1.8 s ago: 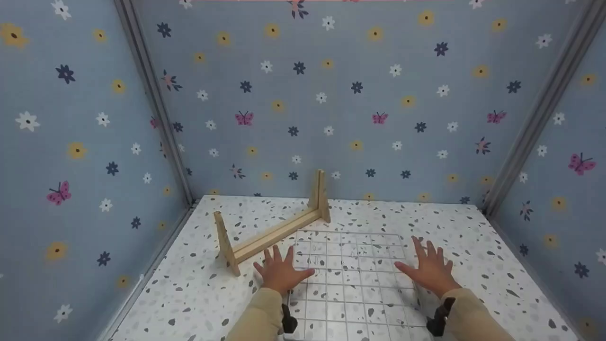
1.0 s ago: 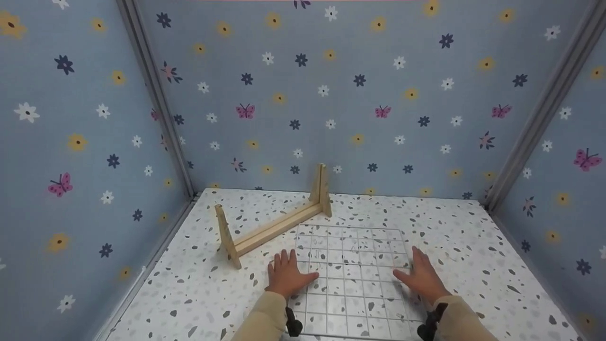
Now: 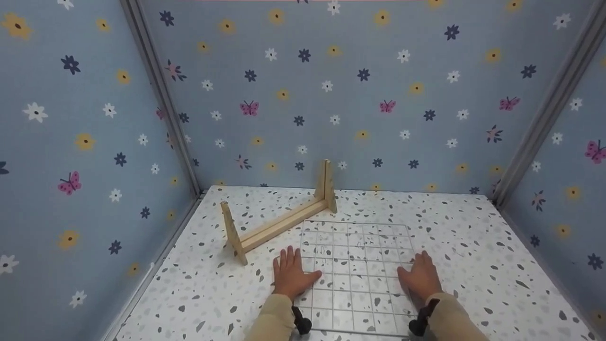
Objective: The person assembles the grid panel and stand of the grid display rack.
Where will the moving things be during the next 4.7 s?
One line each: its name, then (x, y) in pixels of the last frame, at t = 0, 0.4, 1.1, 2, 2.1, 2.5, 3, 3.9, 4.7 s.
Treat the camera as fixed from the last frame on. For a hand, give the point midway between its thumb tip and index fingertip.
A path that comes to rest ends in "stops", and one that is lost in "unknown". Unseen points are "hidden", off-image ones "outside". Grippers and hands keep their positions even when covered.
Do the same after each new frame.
white wire grid panel: (359, 270) (359, 270) (359, 270) (361, 272) (361, 271) (361, 262) (358, 260) (358, 247) (360, 236)
left hand: (302, 255) (302, 255) (302, 256) (305, 258) (306, 257) (305, 248) (304, 246) (297, 228) (297, 217)
right hand: (401, 256) (402, 260) (400, 265) (402, 268) (403, 267) (404, 256) (404, 249) (406, 234) (406, 223)

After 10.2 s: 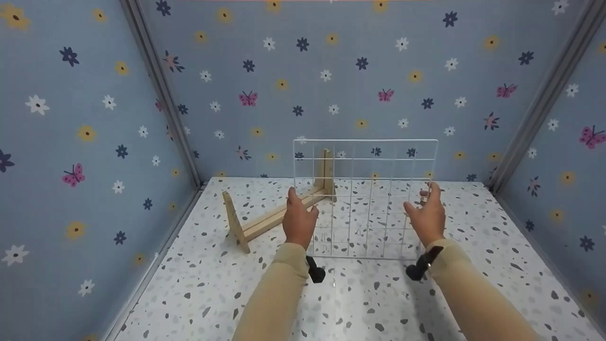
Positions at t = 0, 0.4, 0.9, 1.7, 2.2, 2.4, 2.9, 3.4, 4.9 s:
right hand: (410, 188) (411, 188) (409, 196) (407, 192) (408, 190) (408, 190) (408, 191) (408, 190) (376, 192)

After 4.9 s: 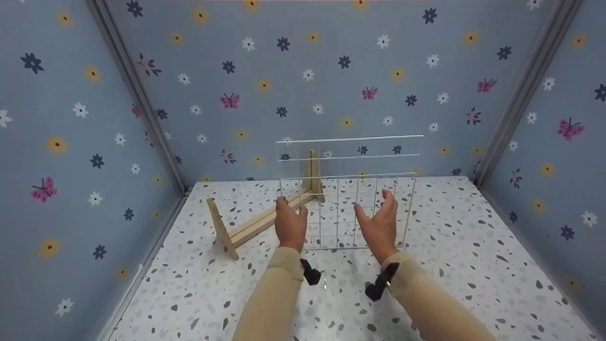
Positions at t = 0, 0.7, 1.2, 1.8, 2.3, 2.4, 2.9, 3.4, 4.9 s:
right hand: (363, 192) (348, 193) (344, 190) (343, 196) (342, 197) (342, 197) (339, 196) (338, 194) (338, 188)

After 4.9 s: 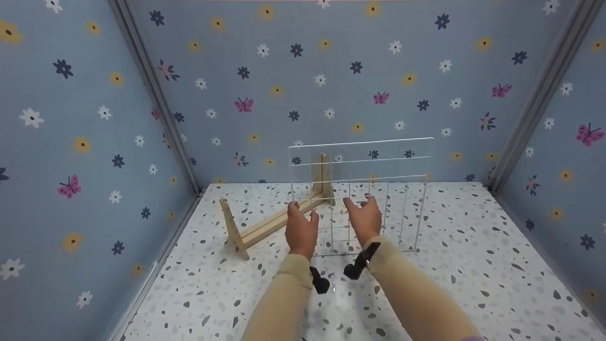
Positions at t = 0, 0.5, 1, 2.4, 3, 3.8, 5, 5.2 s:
white wire grid panel: (359, 205) (360, 204) (368, 203) (389, 204) (389, 204) (390, 205) (396, 204) (396, 204)
left hand: (299, 201) (297, 202) (278, 200) (219, 195) (219, 196) stops
right hand: (349, 192) (351, 191) (360, 190) (380, 190) (380, 189) (381, 190) stops

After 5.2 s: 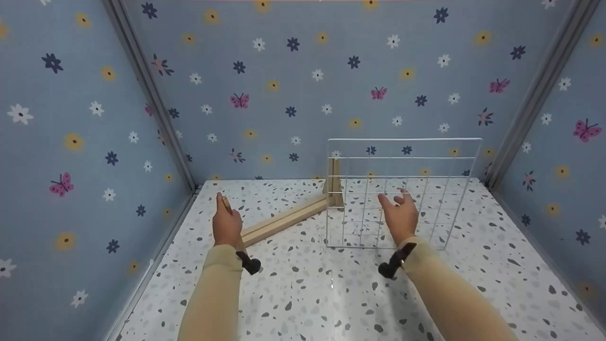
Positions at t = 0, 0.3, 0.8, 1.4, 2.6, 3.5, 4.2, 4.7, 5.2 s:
wooden rack stand: (285, 219) (287, 221) (291, 223) (295, 225) (302, 227) (305, 228) (308, 228) (315, 228) (317, 229)
left hand: (219, 196) (220, 196) (223, 196) (227, 195) (232, 195) (235, 194) (238, 192) (246, 190) (248, 190)

